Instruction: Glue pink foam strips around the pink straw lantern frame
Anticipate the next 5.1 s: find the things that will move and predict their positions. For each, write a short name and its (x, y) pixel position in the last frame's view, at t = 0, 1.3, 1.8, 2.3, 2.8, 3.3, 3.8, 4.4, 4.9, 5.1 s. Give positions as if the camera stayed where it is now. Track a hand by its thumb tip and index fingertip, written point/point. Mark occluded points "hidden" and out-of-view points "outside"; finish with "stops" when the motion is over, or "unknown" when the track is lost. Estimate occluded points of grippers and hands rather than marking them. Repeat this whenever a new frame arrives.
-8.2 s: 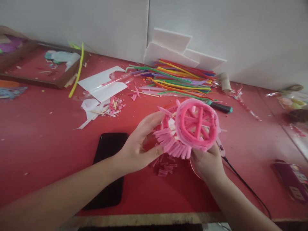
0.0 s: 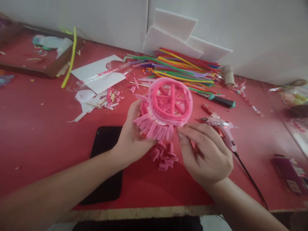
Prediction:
pink straw lantern frame: (167, 108) (171, 112) (171, 112) (172, 113) (155, 100) (152, 99) (150, 101) (156, 107) stops
pink hot glue gun: (223, 127) (223, 127) (223, 127) (223, 127) (223, 127) (225, 131) (229, 138) (215, 141) stops
short pink foam strip: (178, 129) (183, 133) (178, 126) (173, 121) (170, 116) (169, 114) (169, 111) hidden hidden hidden
left hand: (169, 135)/(152, 101) (176, 147)/(167, 118) (171, 146)/(166, 116) (175, 147)/(165, 110) (171, 129)/(157, 115) (168, 126)/(152, 120) (164, 128)/(148, 106) (161, 130)/(145, 102) stops
right hand: (183, 134)/(175, 132) (186, 137)/(184, 142) unknown

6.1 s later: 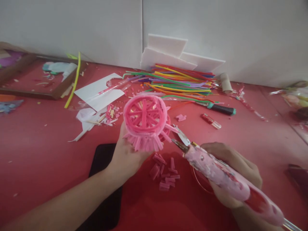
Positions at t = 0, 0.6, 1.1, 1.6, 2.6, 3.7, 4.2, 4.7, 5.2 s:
pink straw lantern frame: (146, 121) (152, 126) (152, 125) (151, 123) (134, 111) hidden (164, 128) (166, 129) (163, 126)
pink hot glue gun: (227, 178) (213, 179) (215, 180) (216, 181) hidden (216, 140) stops
short pink foam strip: (172, 163) (172, 163) (172, 163) (172, 163) (172, 163) (174, 164) (187, 144) (186, 147) (184, 144)
left hand: (159, 147)/(144, 130) (161, 150)/(144, 120) (161, 148)/(142, 118) (163, 146)/(147, 119) (153, 130)/(144, 120) unknown
right hand: (210, 164)/(202, 157) (205, 162)/(199, 162) (205, 161)/(200, 165) (209, 161)/(200, 166) unknown

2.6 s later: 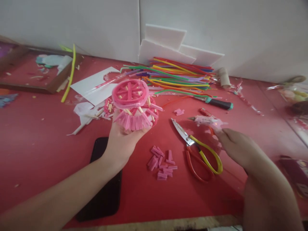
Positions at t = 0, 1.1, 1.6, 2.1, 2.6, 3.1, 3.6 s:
pink straw lantern frame: (131, 104) hidden (162, 121) (164, 121) (161, 119) (163, 121) (164, 121)
short pink foam strip: (170, 155) (171, 156) (184, 135) (183, 138) (181, 136) (181, 138) (182, 138)

